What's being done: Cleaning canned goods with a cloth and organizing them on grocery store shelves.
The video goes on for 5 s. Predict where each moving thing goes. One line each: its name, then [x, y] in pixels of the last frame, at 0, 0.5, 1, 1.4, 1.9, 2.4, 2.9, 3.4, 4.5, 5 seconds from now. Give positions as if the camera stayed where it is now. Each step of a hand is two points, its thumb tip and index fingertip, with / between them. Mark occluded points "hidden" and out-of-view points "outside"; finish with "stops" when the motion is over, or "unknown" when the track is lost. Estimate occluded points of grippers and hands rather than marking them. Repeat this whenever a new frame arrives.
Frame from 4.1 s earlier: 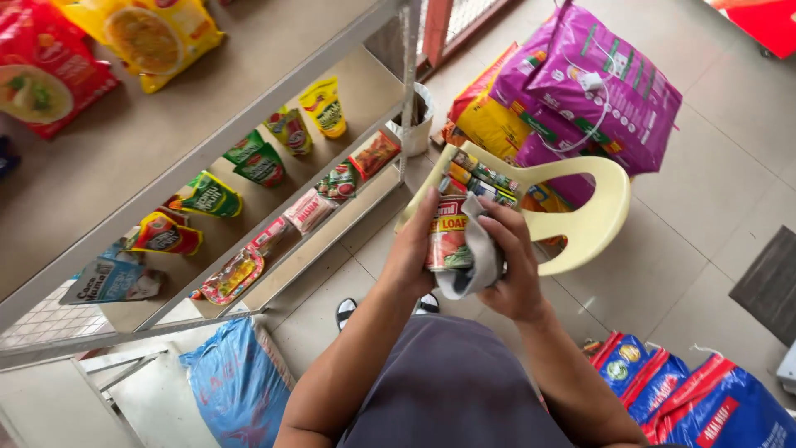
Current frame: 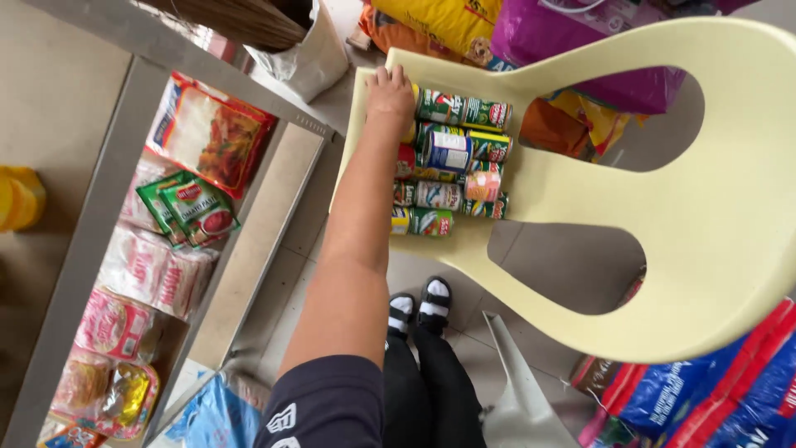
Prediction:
yellow and brown Star beef loaf can: [404, 109] [382, 106] [396, 127] outside hidden hidden hidden outside hidden hidden
left hand: [402, 102]/[401, 71] [377, 113]/[372, 85] [390, 134]/[392, 119] outside unknown

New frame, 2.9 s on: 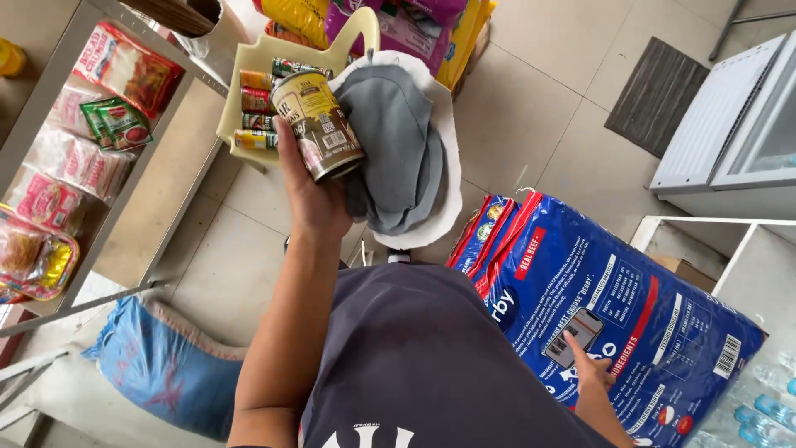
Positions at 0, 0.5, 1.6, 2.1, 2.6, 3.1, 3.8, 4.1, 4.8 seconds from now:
gray and white cloth: [396, 147] [411, 138] [393, 154] [386, 159] [403, 185] [372, 202] [291, 232] [157, 270] outside
yellow and brown Star beef loaf can: [318, 126] [342, 150] [314, 168] [304, 175] [329, 195] [296, 198] [225, 227] [129, 227] [10, 245]
black smartphone: [572, 339] [576, 311] hidden hidden hidden [608, 313] [550, 358] [550, 358] hidden
left hand: [274, 125]/[321, 101] [333, 146]/[348, 126] [293, 164]/[317, 140] [278, 170]/[303, 138] [312, 179]/[331, 154] [248, 179]/[294, 162] [213, 203]/[236, 187] [129, 214]/[153, 193] outside/[17, 211]
right hand: [562, 334]/[603, 361] [555, 307]/[594, 322] unknown

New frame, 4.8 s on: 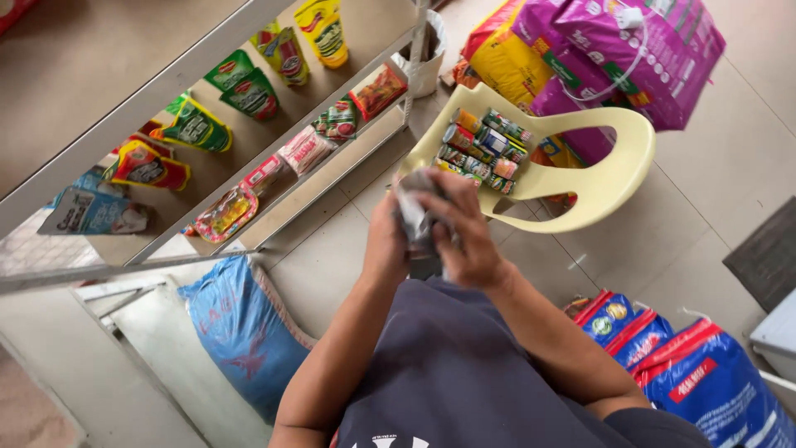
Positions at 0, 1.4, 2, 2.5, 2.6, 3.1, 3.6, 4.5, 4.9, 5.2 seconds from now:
gray and white cloth: [419, 218] [310, 212] [266, 283] [267, 258] [298, 246] [401, 210] [463, 177] [513, 167] [525, 156] [503, 164]
yellow and brown Star beef loaf can: [408, 214] [326, 235] [287, 270] [294, 272] [303, 257] [366, 210] [428, 192] [471, 182] [469, 176] [463, 177]
left hand: [388, 182]/[419, 190] [308, 164]/[364, 193] [277, 199]/[339, 236] [293, 201]/[345, 224] [305, 194]/[350, 219] [358, 152]/[406, 189] [432, 123]/[470, 163] [459, 106]/[492, 144] [455, 101]/[484, 140] [438, 106]/[478, 127]
right hand: [430, 229]/[415, 195] [297, 222]/[302, 181] [268, 320]/[256, 256] [261, 272]/[269, 211] [288, 276]/[292, 219] [387, 223]/[387, 182] [450, 196]/[460, 145] [507, 194]/[506, 136] [499, 181]/[508, 141] [483, 183]/[508, 116]

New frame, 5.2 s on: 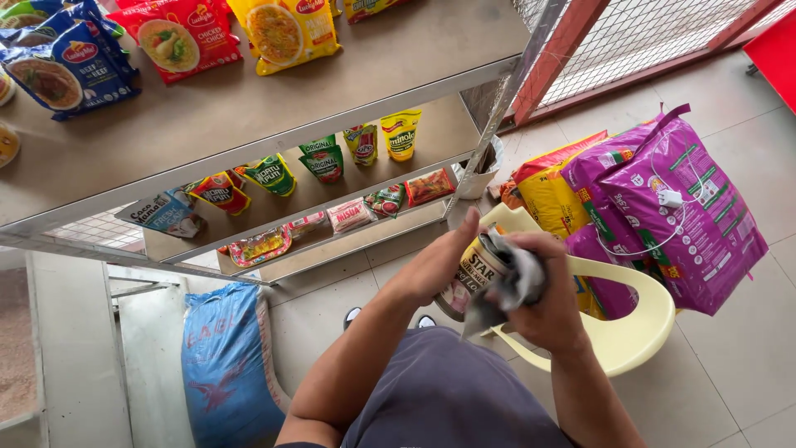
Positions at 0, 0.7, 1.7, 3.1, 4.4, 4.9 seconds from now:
gray and white cloth: [510, 280] [408, 250] [374, 267] [430, 230] [474, 236] [431, 237]
yellow and brown Star beef loaf can: [473, 276] [389, 224] [355, 255] [420, 234] [459, 262] [417, 242]
left hand: [467, 212]/[498, 236] [379, 190]/[407, 198] [347, 213]/[377, 233] [418, 204]/[451, 222] [448, 226]/[476, 235] [407, 208]/[438, 223]
right hand: [489, 290]/[523, 241] [411, 264]/[405, 227] [380, 259]/[399, 234] [407, 260]/[446, 204] [460, 271]/[481, 204] [417, 253]/[443, 206]

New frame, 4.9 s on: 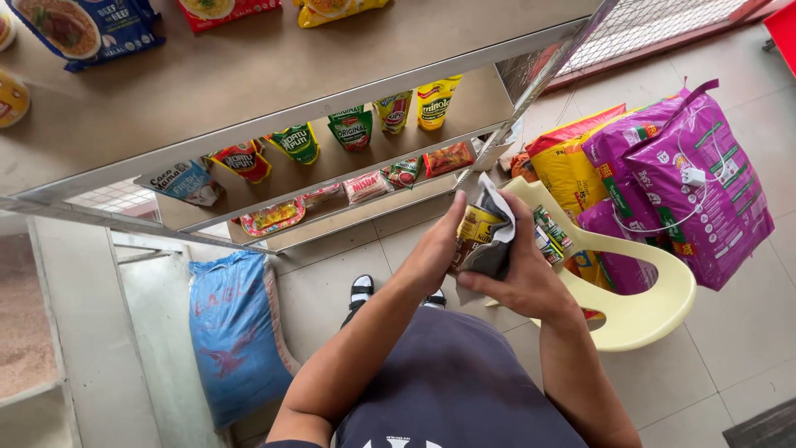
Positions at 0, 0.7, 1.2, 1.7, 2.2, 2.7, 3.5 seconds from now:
gray and white cloth: [494, 234] [418, 230] [410, 262] [419, 276] [444, 246] [554, 245] [620, 239]
yellow and brown Star beef loaf can: [471, 236] [386, 241] [379, 244] [375, 236] [426, 192] [508, 200] [559, 258]
left hand: [465, 200]/[494, 217] [393, 288]/[413, 216] [390, 299]/[403, 229] [391, 261]/[407, 230] [417, 164]/[447, 193] [500, 169]/[524, 190] [550, 212]/[568, 216]
right hand: [479, 251]/[508, 201] [411, 238]/[404, 216] [397, 270]/[394, 240] [421, 286]/[409, 243] [418, 282]/[424, 248] [520, 281]/[523, 243] [595, 245]/[607, 212]

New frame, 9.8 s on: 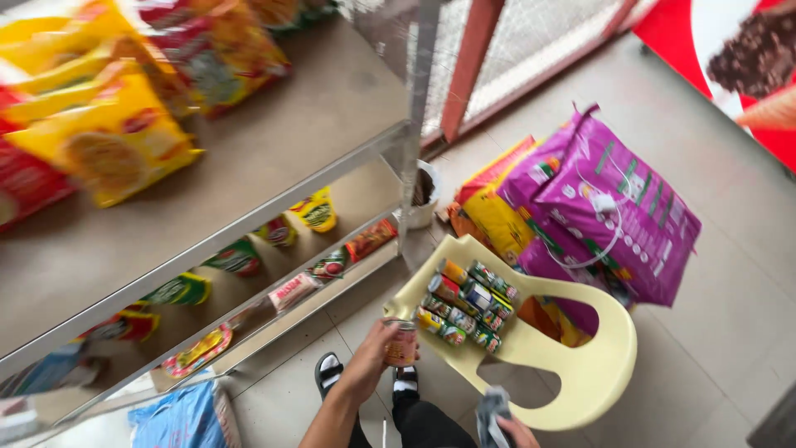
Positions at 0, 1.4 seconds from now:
gray and white cloth: [495, 417] outside
small peach-orange can: [399, 342] outside
left hand: [398, 331]/[406, 328] [229, 416]/[270, 411]
right hand: [494, 428]/[484, 405] outside/[273, 437]

